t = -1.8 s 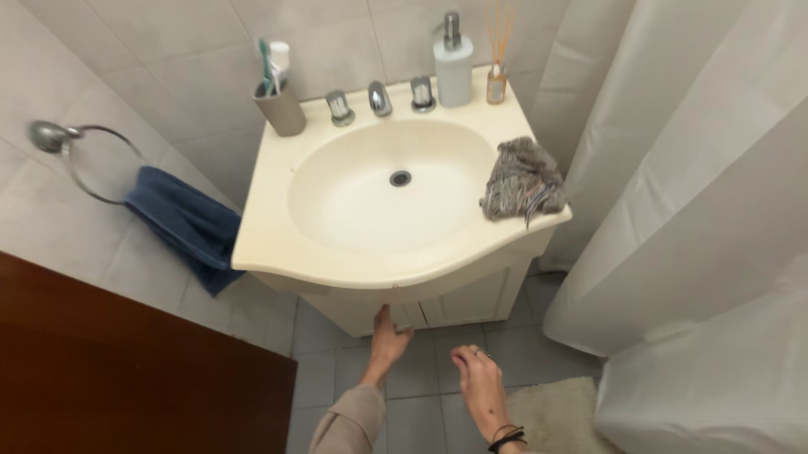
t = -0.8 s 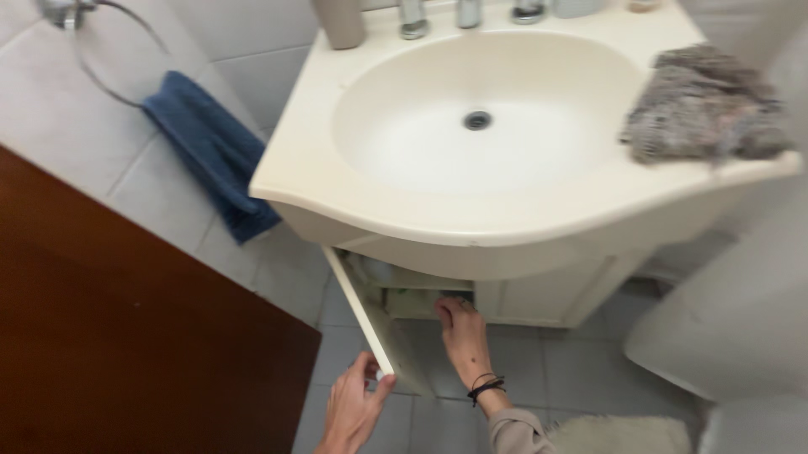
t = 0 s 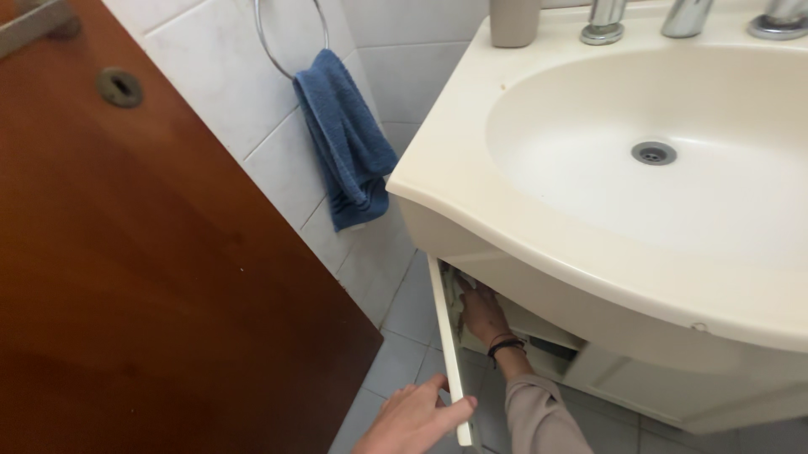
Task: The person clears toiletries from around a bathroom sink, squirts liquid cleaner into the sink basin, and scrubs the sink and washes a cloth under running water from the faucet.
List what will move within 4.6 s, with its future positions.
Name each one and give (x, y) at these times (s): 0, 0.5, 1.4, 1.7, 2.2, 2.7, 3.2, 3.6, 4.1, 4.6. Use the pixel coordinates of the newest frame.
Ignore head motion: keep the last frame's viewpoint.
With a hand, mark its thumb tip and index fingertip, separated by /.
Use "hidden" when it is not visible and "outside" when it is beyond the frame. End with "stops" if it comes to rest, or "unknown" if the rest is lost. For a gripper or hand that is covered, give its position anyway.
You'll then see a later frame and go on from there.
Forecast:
cream cabinet door: (451, 353) (456, 354) (512, 387) hidden hidden hidden hidden hidden hidden hidden
white spray bottle: (462, 288) (479, 333) outside outside outside hidden hidden hidden outside outside
left hand: (470, 403)/(446, 394) (478, 405)/(455, 414) (596, 435)/(524, 398) outside/(568, 392) outside/(591, 413) outside/(648, 345) unknown
right hand: (464, 299)/(458, 274) (498, 331)/(484, 318) outside outside outside unknown

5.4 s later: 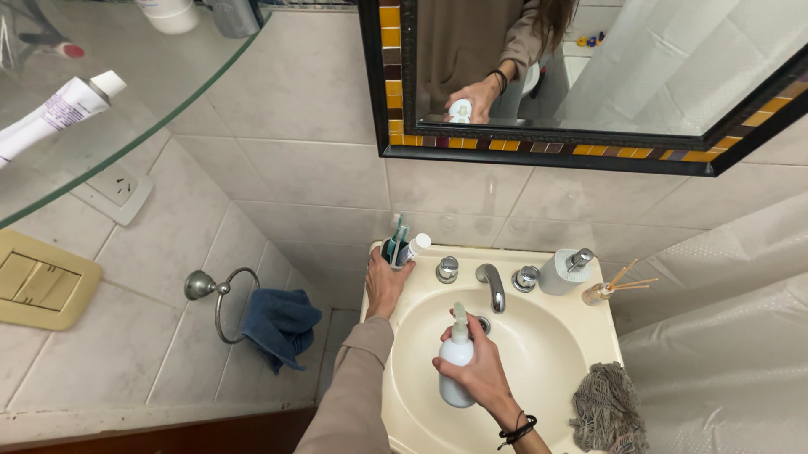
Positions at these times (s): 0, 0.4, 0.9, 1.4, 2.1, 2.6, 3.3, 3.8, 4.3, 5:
white spray bottle: (457, 363) (454, 364) (416, 370) (342, 352) (319, 354) (339, 350) (532, 367) (634, 408) (639, 412) (583, 380)
taupe toothbrush cup: (396, 259) (391, 264) (335, 290) outside outside outside hidden hidden hidden hidden
white ribbed soap dispenser: (564, 271) (564, 271) (564, 271) (564, 271) (564, 271) (564, 271) (564, 271) (566, 272) (566, 276) (533, 256)
left hand: (414, 264)/(379, 247) (405, 270)/(373, 250) (347, 291)/(304, 249) outside outside (5, 135)/outside (494, 261)/(487, 232) (560, 298)/(552, 249) (564, 294)/(556, 254) (541, 268)/(519, 211)
right hand: (436, 362)/(449, 312) (432, 364)/(446, 313) (394, 377)/(403, 302) (315, 369)/(311, 267) (291, 378)/(280, 259) (311, 371)/(305, 257) (505, 364)/(544, 294) (609, 396)/(649, 346) (615, 399)/(658, 353) (560, 370)/(593, 315)

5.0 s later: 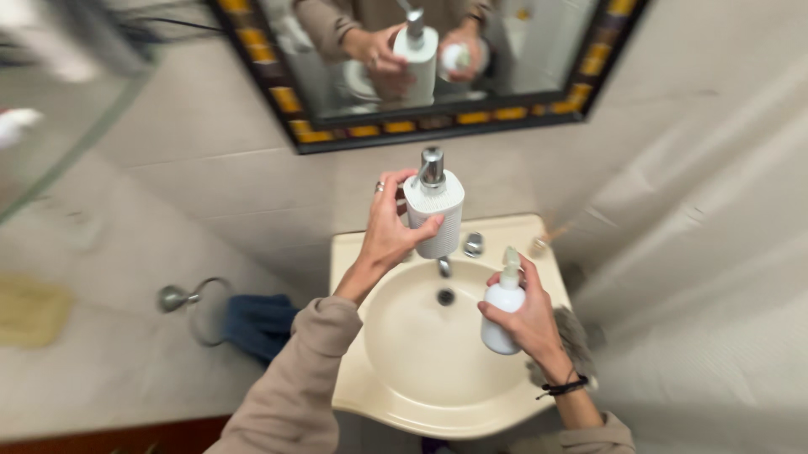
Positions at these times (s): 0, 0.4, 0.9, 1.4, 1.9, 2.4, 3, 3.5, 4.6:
white spray bottle: (504, 310) (438, 296) (432, 288) (455, 281) (458, 281) (512, 302) (605, 366) (591, 368) (231, 352)
white ribbed soap dispenser: (434, 211) (198, 147) (30, 64) (36, 68) (23, 54) (52, 78) stops
small reed diffuser: (540, 246) (540, 246) (540, 246) (540, 246) (540, 246) (540, 246) (538, 246) (541, 247) (27, 291)
left hand: (441, 219)/(417, 175) (202, 154)/(120, 90) (24, 40)/outside (30, 65)/outside (39, 69)/outside (440, 201)/(443, 183) (543, 263)/(530, 229) (542, 253)/(541, 243) (74, 272)/(27, 262)
right hand: (482, 305)/(508, 255) (415, 297)/(433, 236) (408, 291)/(423, 229) (431, 282)/(453, 223) (434, 281)/(456, 223) (488, 297)/(519, 245) (581, 353)/(619, 311) (568, 360)/(601, 311) (210, 386)/(143, 289)

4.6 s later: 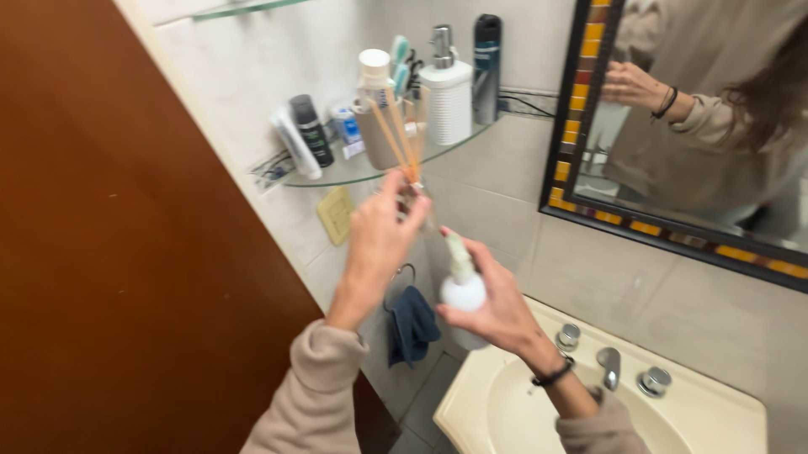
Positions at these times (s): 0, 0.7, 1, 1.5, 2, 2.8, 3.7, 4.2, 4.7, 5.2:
white spray bottle: (465, 300) (376, 251) (401, 270) (509, 375) (556, 422) outside outside outside outside outside
small reed diffuser: (414, 199) (339, 142) (344, 146) (351, 130) hidden hidden hidden hidden hidden hidden
gray knitted cloth: outside outside outside outside outside outside outside outside outside (627, 424)
left hand: (430, 202)/(416, 186) (346, 144)/(333, 122) (351, 147)/(338, 126) (405, 228)/(375, 197) (511, 386)/(513, 366) (497, 375)/(506, 374) (463, 372)/(469, 370) (577, 427)/(584, 415) outside (604, 426)/(598, 413)
right hand: (441, 310)/(447, 232) (358, 265)/(357, 201) (382, 283)/(379, 224) (488, 372)/(501, 326) (539, 407)/(558, 386) (653, 441)/(676, 445) (485, 446)/(492, 430) outside outside outside

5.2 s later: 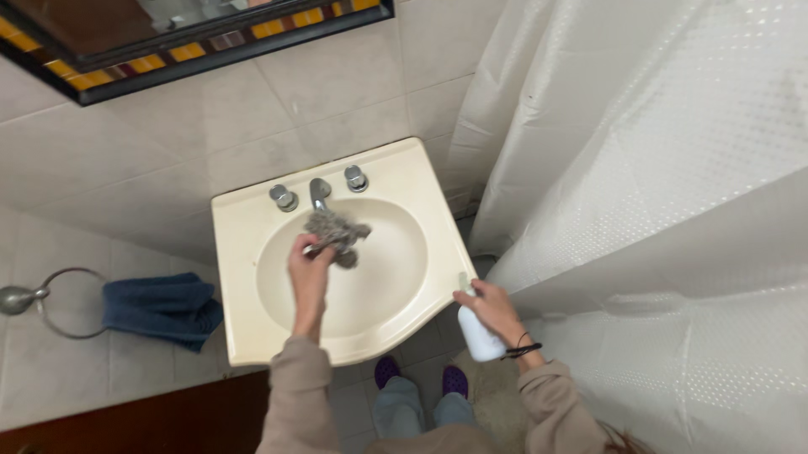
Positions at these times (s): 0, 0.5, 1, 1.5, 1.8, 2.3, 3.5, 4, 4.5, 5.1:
white spray bottle: (478, 327) (454, 281) (413, 253) (347, 242) (312, 253) (285, 256) (405, 185) (415, 174) stops
gray knitted cloth: (335, 236) (286, 290) (270, 318) (250, 328) (232, 319) (206, 314) (244, 273) (258, 266) (331, 263) (411, 261)
left hand: (332, 249)/(322, 245) (277, 296)/(266, 293) (263, 327)/(249, 327) (251, 338)/(234, 338) (237, 334)/(222, 332) (219, 330)/(204, 329) (254, 291)/(241, 286) (272, 286)/(264, 279) (300, 242)/(293, 220) (292, 204)/(294, 190)
right hand: (455, 293)/(470, 283) (442, 244)/(439, 245) (402, 216)/(408, 230) (334, 208)/(338, 219) (291, 223)/(299, 228) (264, 230)/(280, 225) (412, 182)/(416, 158) (412, 195)/(438, 176) (350, 277)/(361, 265) (439, 271)/(457, 268)

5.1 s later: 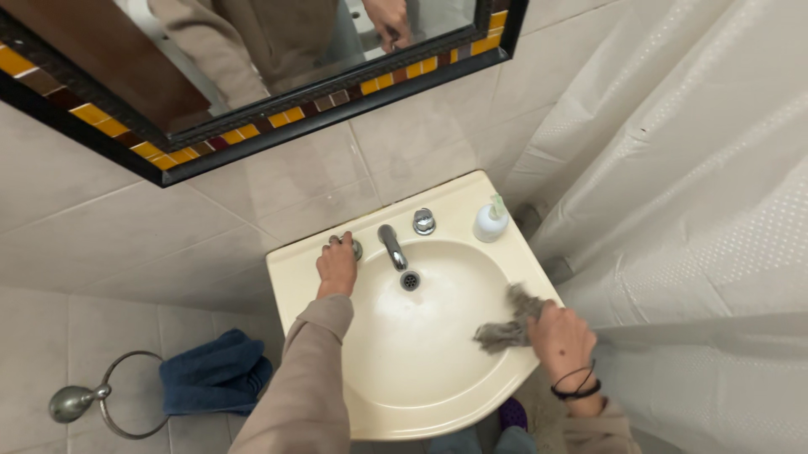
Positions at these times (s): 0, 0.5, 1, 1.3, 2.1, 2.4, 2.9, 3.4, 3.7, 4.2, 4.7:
gray knitted cloth: (511, 322) (533, 316) (632, 347) (632, 347) hidden hidden hidden hidden hidden hidden hidden
left hand: (345, 252)/(346, 236) (377, 273)/(365, 263) (562, 343)/(559, 342) outside outside outside outside outside outside outside unknown
right hand: (524, 321)/(542, 315) (542, 321)/(568, 302) (657, 424)/(655, 422) outside outside outside outside outside outside outside outside

